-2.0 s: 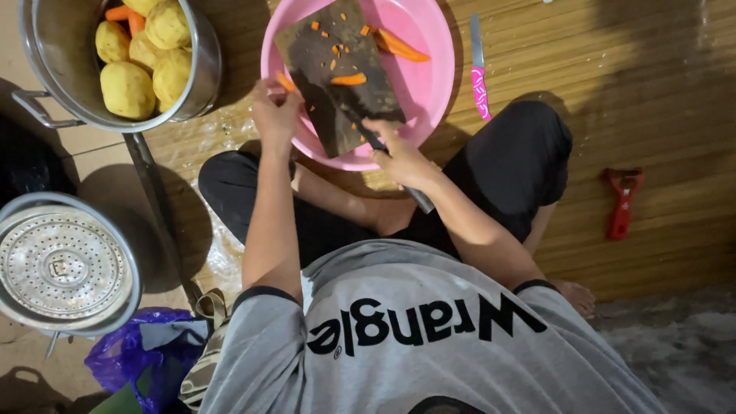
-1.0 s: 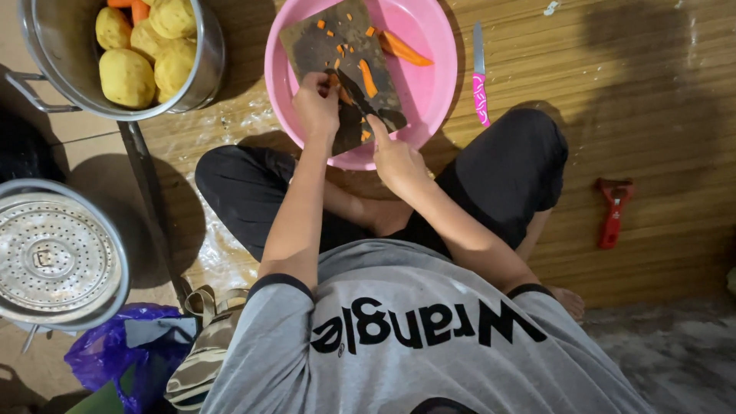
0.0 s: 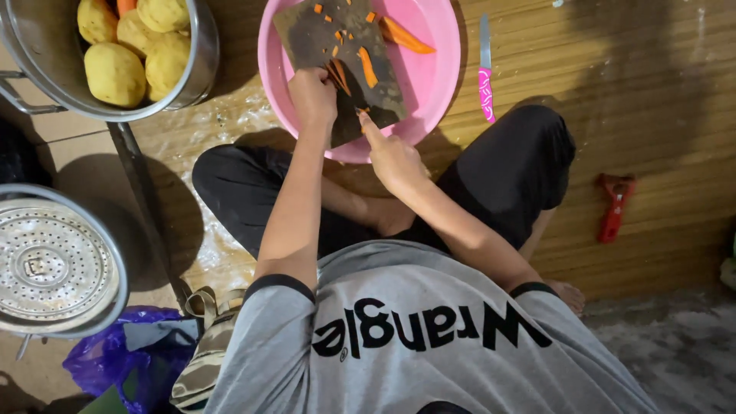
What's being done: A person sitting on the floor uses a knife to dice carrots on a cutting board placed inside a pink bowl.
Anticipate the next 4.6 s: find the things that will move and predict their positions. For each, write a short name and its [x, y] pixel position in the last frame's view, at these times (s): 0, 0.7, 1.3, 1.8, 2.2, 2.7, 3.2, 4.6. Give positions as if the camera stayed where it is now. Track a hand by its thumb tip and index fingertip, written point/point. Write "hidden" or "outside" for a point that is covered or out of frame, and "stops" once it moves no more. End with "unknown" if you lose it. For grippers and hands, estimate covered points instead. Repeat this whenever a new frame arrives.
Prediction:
black kitchen knife: [368, 124] [392, 113] [402, 113] [378, 125] [360, 129] [354, 134] [355, 135] [392, 109]
carrot slice: [338, 76] [356, 68] [339, 76] [326, 83] [322, 85] [323, 88] [322, 88] [335, 72]
carrot slice: [367, 67] [367, 67] [348, 74] [335, 79] [335, 82] [335, 82] [335, 82] [339, 75]
left hand: [323, 87]/[327, 85] [351, 67]/[349, 61] [369, 68]/[363, 62] [316, 79]/[319, 82] [314, 88]/[318, 91] [314, 94]/[318, 97] [315, 95]/[318, 99] [329, 78]/[323, 77]
right hand: [379, 156]/[366, 118] [390, 132]/[390, 90] [400, 129]/[405, 89] [378, 142]/[377, 101] [364, 152]/[357, 118] [362, 160]/[351, 122] [366, 160]/[352, 124] [392, 137]/[384, 105]

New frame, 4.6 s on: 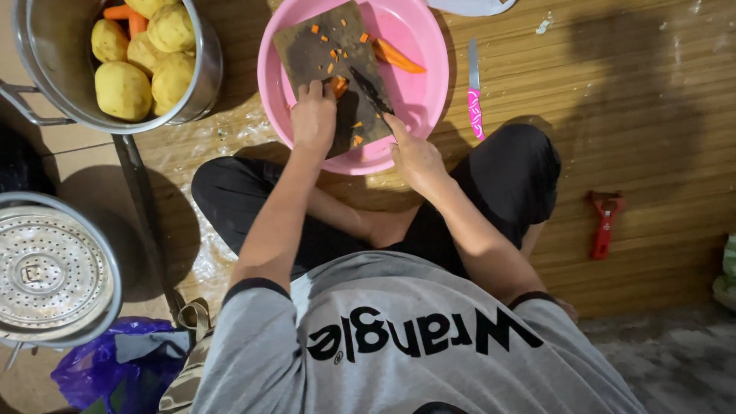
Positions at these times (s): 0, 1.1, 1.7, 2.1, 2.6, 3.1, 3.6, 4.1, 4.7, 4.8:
black kitchen knife: [390, 121] [384, 127] [378, 127] [374, 129] [369, 128] [368, 122] [367, 130] [394, 136] [390, 156] [387, 158]
left hand: [330, 92]/[325, 90] [340, 108]/[331, 97] [330, 100]/[327, 100] [329, 96]/[325, 102] [329, 104]/[329, 98] [323, 101]/[327, 97] [319, 105]/[324, 101] [321, 107]/[321, 104] [387, 54]/[387, 49] [399, 53]/[399, 42]
right hand: [390, 147]/[382, 118] [395, 149]/[380, 122] [390, 151]/[374, 125] [387, 150]/[368, 126] [383, 149]/[364, 125] [380, 148]/[364, 120] [378, 156]/[369, 125] [404, 160]/[396, 133] [396, 179]/[394, 149] [392, 183]/[390, 152]

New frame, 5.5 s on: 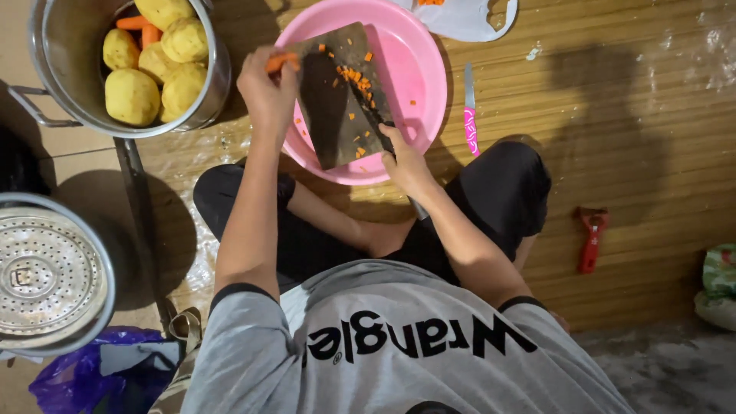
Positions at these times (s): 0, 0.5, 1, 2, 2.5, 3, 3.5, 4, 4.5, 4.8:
black kitchen knife: [388, 143] [384, 140] [380, 141] [366, 124] [365, 135] [375, 154] [359, 132] [354, 129] [370, 147] [377, 152]
long carrot piece: [282, 62] [319, 90] [325, 95] [346, 111] [340, 107] [339, 103] [338, 102] [335, 96] [334, 102] [335, 106]
left hand: [290, 66]/[286, 51] [323, 106]/[324, 90] [349, 130]/[339, 100] [325, 105]/[328, 100] [323, 98]/[324, 95] [320, 99]/[323, 96] [320, 96]/[322, 102] [317, 96]/[320, 97] [316, 93]/[319, 95] [319, 101]/[323, 100]
right hand: [387, 159]/[382, 127] [374, 150]/[369, 121] [375, 151]/[371, 122] [372, 133]/[364, 120] [368, 148]/[361, 126] [382, 186]/[378, 157] [367, 154]/[356, 126] [365, 146]/[351, 118] [384, 173]/[374, 145] [396, 181]/[384, 153]

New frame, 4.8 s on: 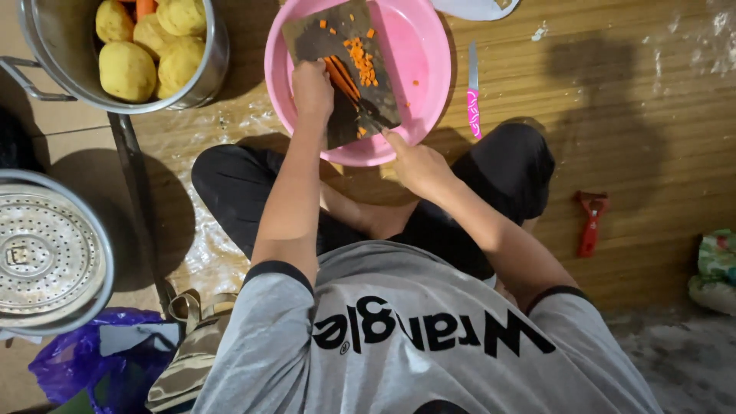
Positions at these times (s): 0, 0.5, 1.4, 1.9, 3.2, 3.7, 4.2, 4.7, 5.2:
black kitchen knife: [383, 130] [368, 105] [367, 107] [390, 127] [452, 69] [412, 109] [394, 119] [379, 111] [365, 96]
dark cutting board: [340, 72] [340, 72] [340, 72] [340, 72] [371, 62] [361, 72] stops
pink plastic bowl: [358, 71] [358, 71] [358, 71] [356, 57] [366, 58] [367, 58] [374, 67] stops
long carrot piece: [342, 78] [341, 78] [336, 70] [372, 71] stops
long carrot piece: hidden hidden hidden hidden [319, 89] [269, 64] [337, 70] [346, 73] [347, 74]
left hand: [321, 74]/[325, 73] [323, 76]/[328, 74] [318, 67]/[323, 64] [287, 93]/[295, 92] [309, 102]/[307, 107] [270, 72]/[264, 57] [333, 65]/[328, 67] [334, 73]/[332, 46] [330, 77]/[338, 76]
right hand: [403, 162]/[390, 131] [382, 122]/[366, 93] [380, 138]/[366, 101] [394, 146]/[385, 109] [440, 86]/[445, 77] [400, 118]/[405, 108] [390, 133]/[395, 122] [382, 130]/[385, 103] [368, 118]/[364, 88]

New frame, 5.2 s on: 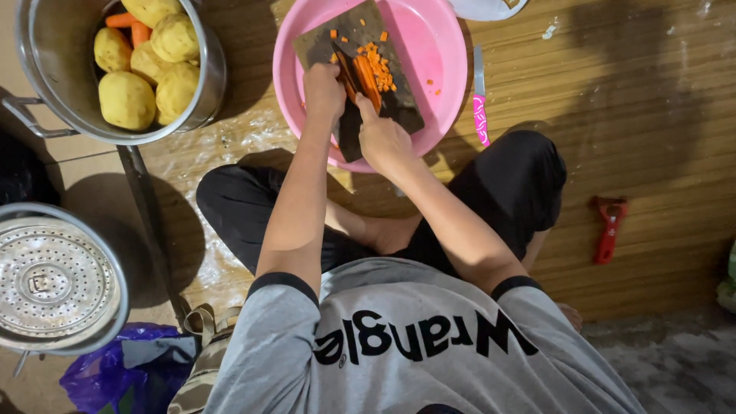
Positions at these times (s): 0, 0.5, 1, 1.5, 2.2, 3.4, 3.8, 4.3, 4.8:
black kitchen knife: [365, 106] [378, 115] [387, 128] [382, 133] [370, 120] [382, 138] [386, 140] [388, 164] [377, 144]
left hand: [331, 87]/[339, 85] [339, 85]/[343, 85] [342, 87]/[345, 83] [337, 82]/[341, 80] [331, 82]/[334, 83] [341, 75]/[340, 90] [340, 74]/[340, 87] [329, 83]/[333, 84] [331, 80]/[329, 86]
right hand: [368, 128]/[363, 98] [391, 140]/[378, 112] [399, 160]/[392, 130] [393, 166]/[387, 138] [377, 147]/[371, 115] [393, 168]/[388, 141] [399, 165]/[390, 137] [394, 186]/[390, 154] [383, 170]/[380, 134]

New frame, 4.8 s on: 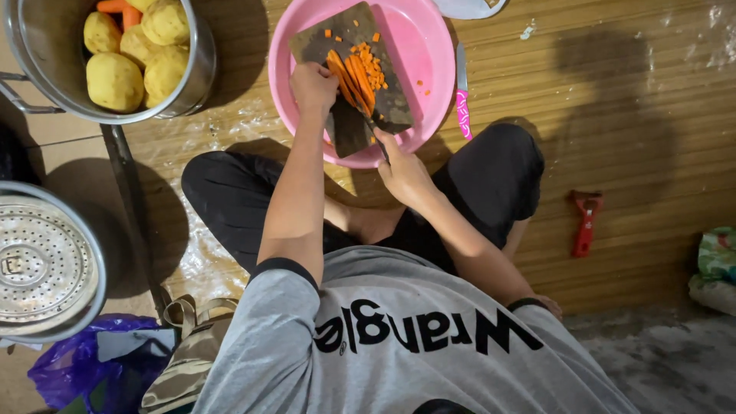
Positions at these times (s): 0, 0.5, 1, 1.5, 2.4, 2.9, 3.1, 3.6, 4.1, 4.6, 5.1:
black kitchen knife: [379, 140] [379, 140] [378, 143] [382, 143] [377, 134] [371, 131] [374, 136] [410, 143] [402, 152] [407, 133] [409, 121]
long carrot piece: [344, 80] [346, 82] [347, 82] [347, 83] [349, 84] [348, 85] [347, 84] [357, 90] [347, 68] [352, 75] [354, 78]
left hand: [332, 78]/[330, 83] [331, 83]/[332, 84] [330, 84]/[332, 84] [332, 86]/[331, 85] [336, 87]/[334, 84] [335, 85]/[335, 84] [333, 84]/[336, 85] [371, 85]/[346, 83] [339, 84]/[334, 79] [342, 81]/[339, 82] [347, 88]/[343, 85]
right hand: [385, 166]/[382, 131] [385, 161]/[379, 127] [385, 166]/[380, 131] [390, 165]/[382, 131] [382, 154]/[376, 121] [373, 156]/[371, 126] [375, 155]/[374, 125] [408, 165]/[412, 130] [401, 172]/[402, 139] [407, 151]/[406, 118] [411, 141]/[412, 111]

